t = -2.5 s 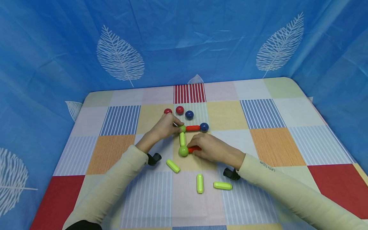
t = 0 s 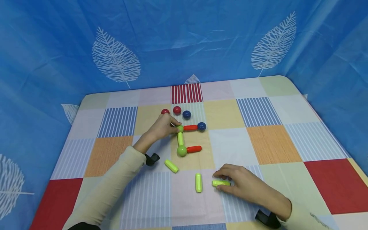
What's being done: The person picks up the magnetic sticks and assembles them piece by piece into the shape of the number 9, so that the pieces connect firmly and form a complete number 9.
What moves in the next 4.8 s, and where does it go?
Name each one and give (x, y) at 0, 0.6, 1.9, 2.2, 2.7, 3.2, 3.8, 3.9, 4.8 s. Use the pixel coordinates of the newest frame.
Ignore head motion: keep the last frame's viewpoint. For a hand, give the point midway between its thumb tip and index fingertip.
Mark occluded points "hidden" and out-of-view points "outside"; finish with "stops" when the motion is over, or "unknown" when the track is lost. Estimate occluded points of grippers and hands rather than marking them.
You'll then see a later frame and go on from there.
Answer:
lime green magnetic stick: (221, 183) (224, 181) (219, 143) (213, 139) (209, 134) (209, 134) (208, 137) (207, 137) (204, 137)
right hand: (216, 184) (220, 183) (217, 143) (211, 140) (208, 134) (208, 133) (207, 135) stops

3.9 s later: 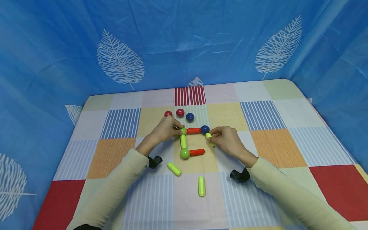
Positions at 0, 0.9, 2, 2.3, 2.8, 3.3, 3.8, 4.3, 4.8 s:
right hand: (210, 137) (209, 138) (210, 140) (212, 133) (204, 129) (205, 128) (204, 122) (187, 115) (190, 115)

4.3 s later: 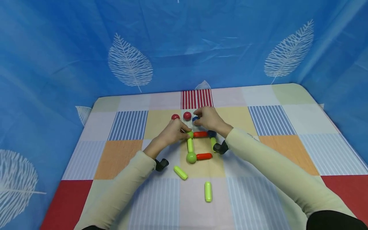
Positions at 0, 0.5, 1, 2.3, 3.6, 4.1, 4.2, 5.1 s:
blue magnetic ball: (196, 120) (198, 119) (216, 119) (228, 153) (219, 157) stops
left hand: (192, 133) (192, 134) (192, 134) (193, 134) (193, 134) (195, 137) (195, 142) (196, 159)
right hand: (195, 118) (197, 118) (215, 118) (229, 152) (218, 157) stops

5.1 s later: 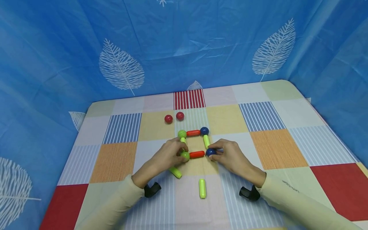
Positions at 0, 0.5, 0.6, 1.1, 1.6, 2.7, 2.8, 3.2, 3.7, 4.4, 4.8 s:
left hand: (189, 157) (189, 157) (189, 157) (188, 157) (189, 157) (189, 157) (189, 157) (189, 156) (189, 156) (187, 132) (187, 132)
right hand: (210, 154) (209, 153) (209, 153) (210, 143) (205, 130) stops

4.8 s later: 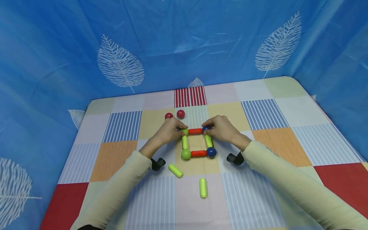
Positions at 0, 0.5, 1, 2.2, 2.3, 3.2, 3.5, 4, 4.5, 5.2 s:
lime green magnetic stick: (204, 188) (204, 188) (204, 188) (204, 188) (204, 188) (204, 190) (208, 183) (220, 164) (221, 161) (216, 165)
right hand: (204, 129) (204, 129) (204, 129) (200, 175) (200, 180) (202, 194) (206, 187) (218, 165) (221, 161) (216, 164)

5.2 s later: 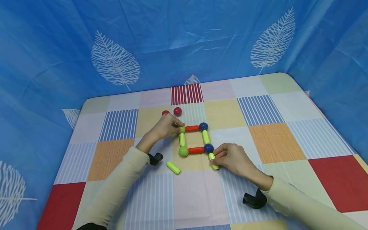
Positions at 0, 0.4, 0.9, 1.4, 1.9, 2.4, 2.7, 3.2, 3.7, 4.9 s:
red magnetic ball: (166, 114) (166, 114) (166, 114) (166, 114) (166, 114) (166, 114) (166, 114) (166, 115) (167, 115) (149, 141)
left hand: (185, 128) (185, 128) (185, 128) (185, 129) (185, 129) (185, 129) (185, 129) (180, 119) (171, 115) (151, 141)
right hand: (214, 160) (212, 161) (213, 160) (213, 159) (209, 121) (202, 127) stops

